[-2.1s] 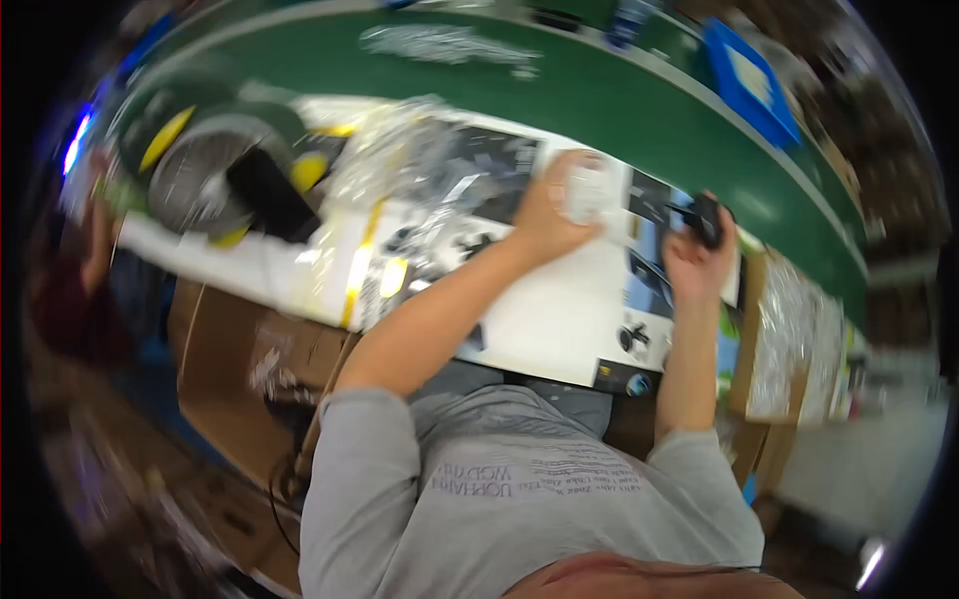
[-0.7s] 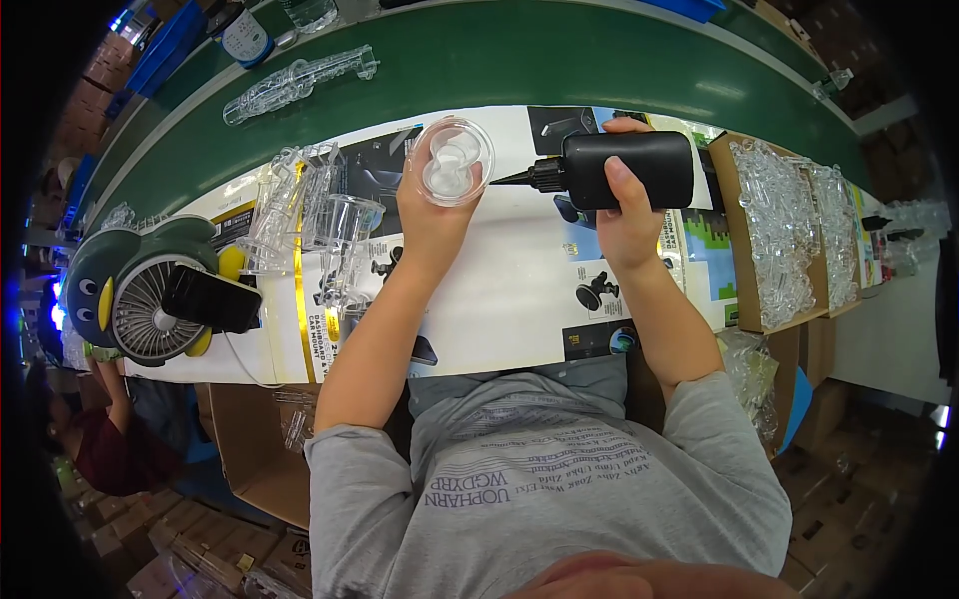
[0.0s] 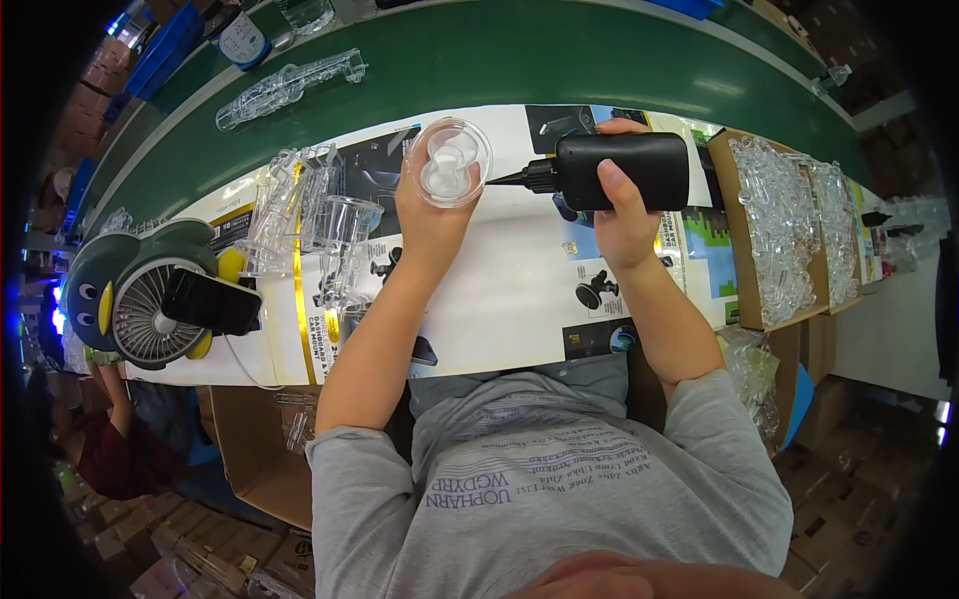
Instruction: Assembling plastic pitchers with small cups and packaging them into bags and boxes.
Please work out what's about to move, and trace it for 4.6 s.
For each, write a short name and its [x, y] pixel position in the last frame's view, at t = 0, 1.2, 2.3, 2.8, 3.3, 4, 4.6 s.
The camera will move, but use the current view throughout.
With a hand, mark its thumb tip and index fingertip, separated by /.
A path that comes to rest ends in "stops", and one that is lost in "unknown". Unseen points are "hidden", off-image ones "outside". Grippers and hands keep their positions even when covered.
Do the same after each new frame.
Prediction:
black glue bottle: [611, 172] [618, 166] [625, 162] [624, 163] [625, 161] [626, 159] [631, 155]
left hand: [480, 169]/[451, 130] [480, 170]/[452, 132] [480, 175]/[455, 134] [479, 175]/[455, 134] [480, 175]/[456, 135] [477, 184]/[454, 138] [477, 189]/[461, 141]
right hand: [600, 166]/[600, 129] [610, 156]/[609, 119] [618, 151]/[622, 114] [618, 154]/[623, 116] unknown

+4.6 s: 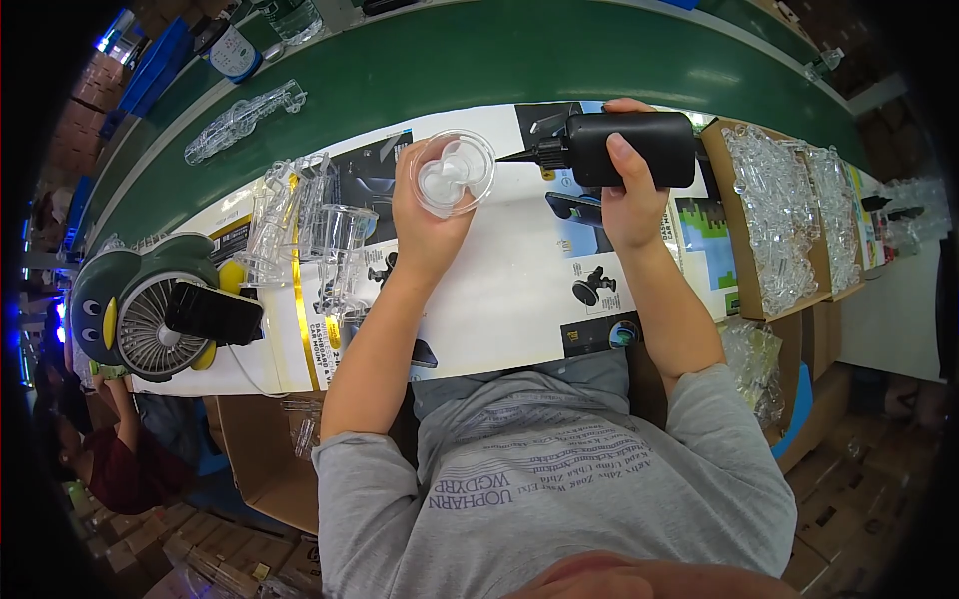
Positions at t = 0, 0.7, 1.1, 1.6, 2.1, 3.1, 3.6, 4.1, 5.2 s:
clear plastic pitcher with round base: [453, 174] [453, 174] [452, 172] [455, 172] [456, 173] [462, 182] [474, 188] [484, 194] [385, 161]
black glue bottle: [620, 150] [623, 150] [620, 151] [625, 150] [626, 149] [629, 149] [633, 149] [637, 152] [567, 117]
left hand: [470, 190]/[452, 144] [473, 189]/[440, 147] [473, 185]/[446, 148] [475, 186]/[448, 147] [476, 187]/[452, 147] [469, 198]/[445, 155] [474, 201]/[460, 156] [483, 211]/[472, 162] [411, 162]/[388, 136]

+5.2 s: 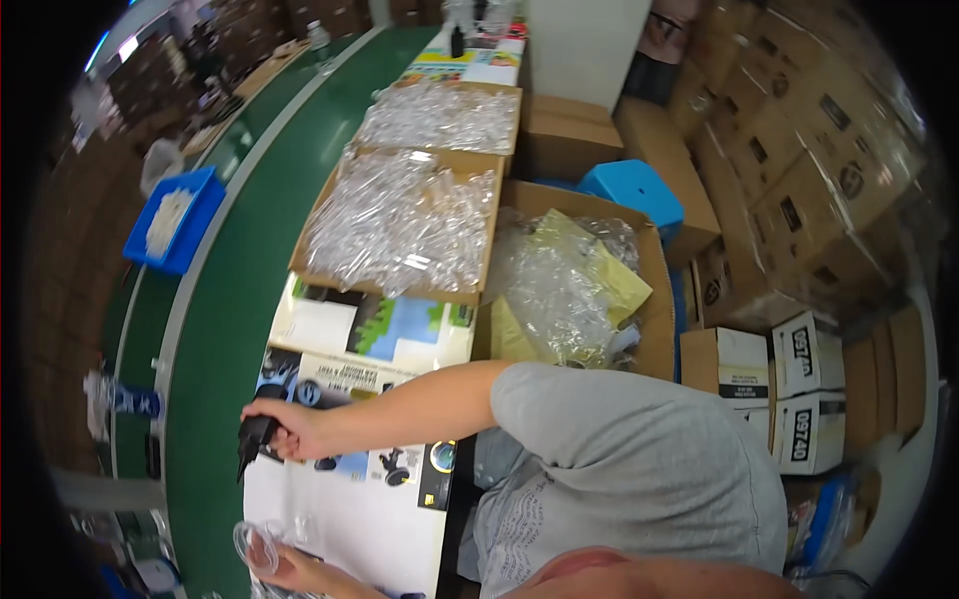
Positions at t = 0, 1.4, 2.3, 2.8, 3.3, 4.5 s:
black glue bottle: [255, 437] [260, 443] [269, 483] stops
left hand: [272, 531]/[250, 533] [266, 530]/[252, 537] [260, 533]/[246, 543] [275, 534]/[250, 547] [274, 521]/[250, 530] [282, 551]/[269, 554]
right hand: [254, 397]/[264, 410] [269, 457]/[235, 435] [285, 464]/[259, 469] [278, 367]/[243, 357] [648, 212]/[654, 201] [645, 216]/[663, 239]

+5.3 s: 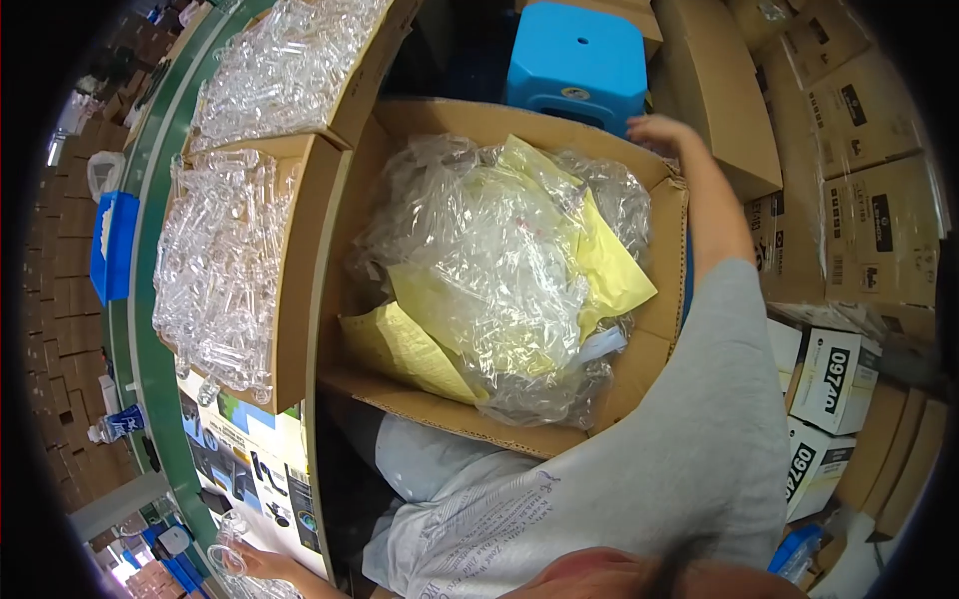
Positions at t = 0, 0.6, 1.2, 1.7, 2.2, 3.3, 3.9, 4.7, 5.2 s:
clear plastic pitcher with round base: [229, 550] [232, 550] [243, 550] [232, 503] [209, 470] [262, 567] stops
blue plastic stool: [578, 63] [576, 55] [545, 76] stops
black pouch with strap: hidden hidden hidden hidden outside outside outside outside [488, 587]
left hand: [234, 542]/[225, 546] [238, 544]/[231, 547] [242, 541]/[229, 547] [237, 539]/[227, 540] [225, 534]/[211, 537] [408, 597]/[407, 596] [406, 551]/[405, 547] [403, 557]/[398, 554] [482, 588]/[493, 595]
right hand: [625, 132]/[621, 122] [600, 55]/[616, 55] outside [215, 498]/[192, 499] [231, 524]/[212, 511] [199, 472]/[170, 459] [298, 528]/[275, 522] stops

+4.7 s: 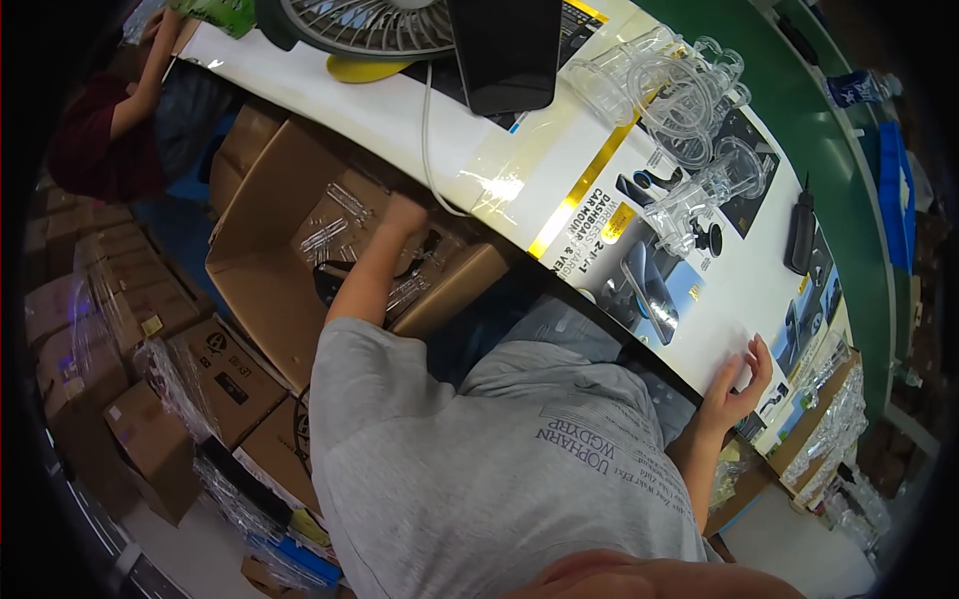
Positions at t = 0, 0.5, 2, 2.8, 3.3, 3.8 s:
black pouch with strap: [333, 285] [354, 308] [172, 494] [194, 501] [174, 516] [174, 518]
left hand: [432, 198]/[431, 184] [327, 271]/[309, 278] [188, 358]/[188, 341] [203, 366]/[201, 349] [218, 351]/[216, 332] [240, 326]/[237, 305]

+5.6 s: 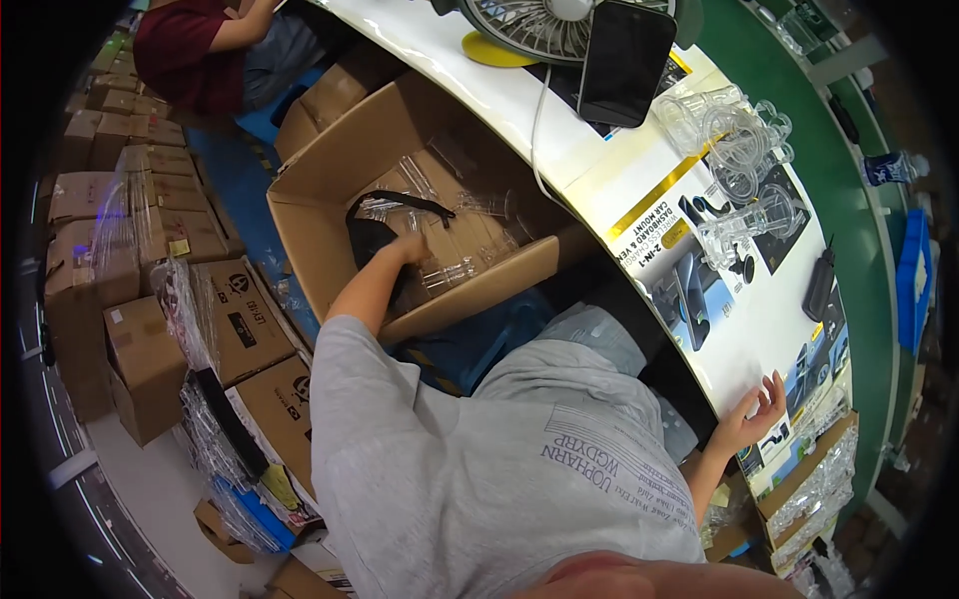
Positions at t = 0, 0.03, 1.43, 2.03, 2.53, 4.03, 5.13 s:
clear plastic pitcher: [482, 205] [482, 205] [474, 243] hidden hidden [768, 307] [789, 274]
left hand: [417, 250]/[411, 247] [428, 261]/[421, 256] [468, 237]/[475, 249] [509, 224]/[509, 209] [513, 214]/[514, 198] [802, 295]/[801, 285] [699, 232]/[727, 223]
right hand: [757, 390]/[778, 378] [757, 389]/[777, 378] [750, 393]/[771, 382] [750, 393]/[769, 382] [748, 390]/[767, 382] [740, 388]/[756, 378] [767, 307]/[790, 293]

